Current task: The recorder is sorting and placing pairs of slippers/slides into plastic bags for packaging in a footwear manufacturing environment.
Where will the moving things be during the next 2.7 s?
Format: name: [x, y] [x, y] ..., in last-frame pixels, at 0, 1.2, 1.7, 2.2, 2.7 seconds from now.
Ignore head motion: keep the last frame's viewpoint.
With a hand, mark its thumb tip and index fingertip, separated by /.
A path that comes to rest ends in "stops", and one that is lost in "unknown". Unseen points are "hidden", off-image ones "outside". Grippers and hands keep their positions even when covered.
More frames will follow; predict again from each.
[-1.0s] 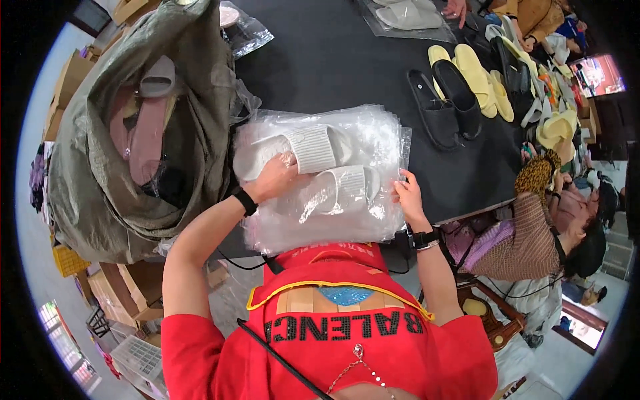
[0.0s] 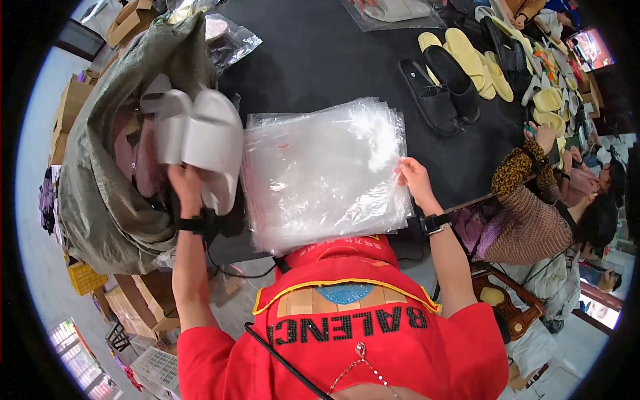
pair of white ribbed slides: [198, 145] [296, 151] [324, 139] [304, 162] [311, 186]
left hand: [196, 161]/[196, 152] [291, 158]/[298, 146] [329, 146]/[332, 138] [293, 173]/[298, 164] [301, 192]/[308, 180]
right hand: [402, 165]/[397, 160] [402, 211]/[402, 215] [411, 219]/[414, 220] [359, 223]/[371, 187] [358, 217]/[369, 182]

